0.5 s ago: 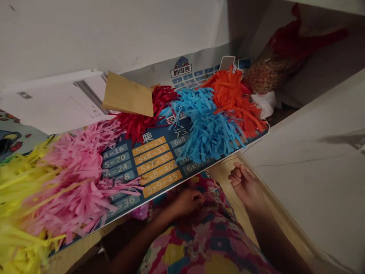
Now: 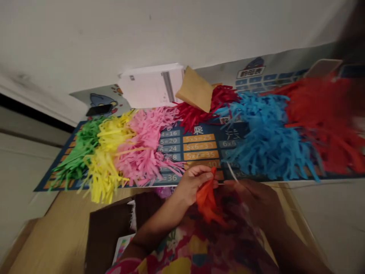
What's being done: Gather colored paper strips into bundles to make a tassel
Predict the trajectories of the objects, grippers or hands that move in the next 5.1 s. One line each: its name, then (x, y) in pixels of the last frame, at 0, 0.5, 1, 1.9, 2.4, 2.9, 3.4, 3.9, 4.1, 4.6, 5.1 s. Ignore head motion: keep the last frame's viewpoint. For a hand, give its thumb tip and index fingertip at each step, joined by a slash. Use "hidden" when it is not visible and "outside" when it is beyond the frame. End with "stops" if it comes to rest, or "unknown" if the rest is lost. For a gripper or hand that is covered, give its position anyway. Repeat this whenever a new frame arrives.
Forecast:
orange paper tassel: (208, 202) (198, 198) (200, 196) (188, 194) hidden hidden hidden hidden hidden hidden hidden
white string: (233, 174) (213, 177) (217, 176) hidden hidden (227, 116) outside (310, 118) (343, 87) hidden hidden
blue fringed paper tassel: hidden hidden hidden hidden hidden hidden hidden hidden (272, 110) (272, 97) (195, 131)
left hand: (214, 175)/(211, 172) (205, 174)/(203, 171) (206, 174)/(204, 172) (226, 213)/(227, 212) unknown
right hand: (235, 184)/(224, 184) (218, 184)/(211, 190) (223, 181)/(219, 190) unknown

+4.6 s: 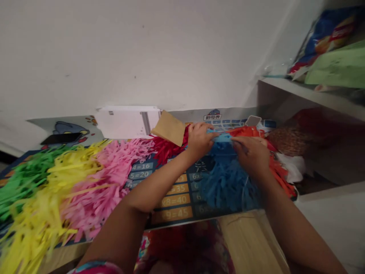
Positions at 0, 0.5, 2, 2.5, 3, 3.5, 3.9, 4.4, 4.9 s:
blue fringed paper tassel: (222, 142) (163, 171) (173, 192) (174, 191) (175, 188) (174, 188) (176, 187) (175, 187) (175, 184)
left hand: (213, 139)/(218, 135) (140, 182)/(147, 178) (164, 190)/(162, 190) (163, 191)/(162, 192) (167, 203)/(170, 197) (166, 196)/(168, 193) (163, 192)/(163, 193) (164, 186)/(160, 191) (169, 192)/(167, 189)
right hand: (235, 143)/(230, 141) (186, 179)/(175, 180) (181, 184)/(183, 185) (180, 181)/(183, 184) (184, 194)/(181, 195) (183, 194)/(179, 191) (188, 185)/(188, 188) (186, 181)/(190, 184) (181, 185)/(184, 188)

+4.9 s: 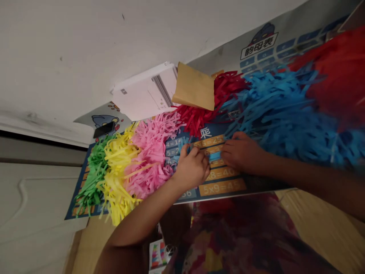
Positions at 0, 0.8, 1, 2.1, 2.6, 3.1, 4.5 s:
blue fringed paper tassel: (214, 156) (214, 158) (214, 158) (214, 158) (213, 157) (210, 154) (208, 193)
left hand: (211, 165)/(206, 162) (200, 160)/(199, 161) (200, 158)/(197, 161) (204, 162)/(203, 163) (200, 161)/(199, 163) (211, 160)/(210, 159) (205, 165)/(205, 164)
right hand: (223, 155)/(226, 158) (228, 153)/(231, 153) (228, 151)/(232, 153) (226, 151)/(228, 152) (223, 149)/(227, 151) (216, 154)/(219, 159) (219, 123)/(216, 124)

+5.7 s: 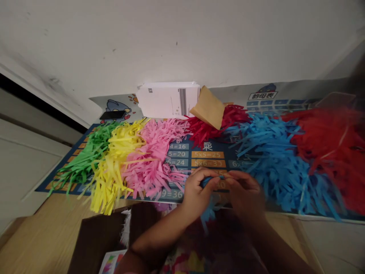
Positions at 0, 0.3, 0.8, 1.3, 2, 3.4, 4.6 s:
blue fringed paper tassel: (208, 205) (208, 205) (209, 204) (210, 208) (210, 207) (212, 206) (216, 208)
left hand: (218, 176)/(219, 179) (219, 178)/(221, 181) (219, 182)/(223, 179) (222, 184)/(224, 184) (223, 183)/(223, 182) (225, 177)/(218, 176) (228, 183)/(228, 184)
right hand: (224, 178)/(227, 174) (224, 180)/(226, 177) (225, 180)/(225, 175) (228, 184)/(228, 180) (227, 184)/(224, 183) (226, 181)/(224, 180) (232, 183)/(227, 181)

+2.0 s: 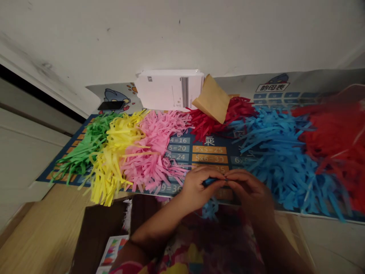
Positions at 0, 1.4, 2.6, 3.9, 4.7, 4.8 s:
white string: hidden hidden hidden (342, 136) (224, 170) (221, 171)
blue fringed paper tassel: (210, 204) (212, 203) (216, 206) (227, 197) (203, 207) (201, 206)
left hand: (225, 181)/(225, 180) (228, 174)/(220, 173) (230, 181)/(230, 182) (229, 180)/(232, 182) (210, 172)/(207, 170) (206, 172)/(203, 170)
right hand: (229, 181)/(226, 180) (228, 178)/(226, 177) (234, 181)/(229, 179) outside (234, 169)/(232, 174) (229, 170)/(228, 174)

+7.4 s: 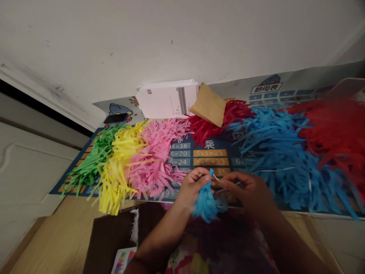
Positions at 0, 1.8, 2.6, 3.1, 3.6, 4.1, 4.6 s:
brown paper envelope: (208, 105) (208, 105) (268, 69) (267, 100) stops
dark red fringed paper: hidden hidden hidden (220, 114) (218, 114) (223, 111) (225, 86)
left hand: (213, 176)/(209, 176) (232, 239)/(233, 242) (218, 211)/(225, 208) (215, 204)/(218, 205) (215, 140)/(217, 141) (220, 103)/(219, 105) (211, 61)/(212, 63)

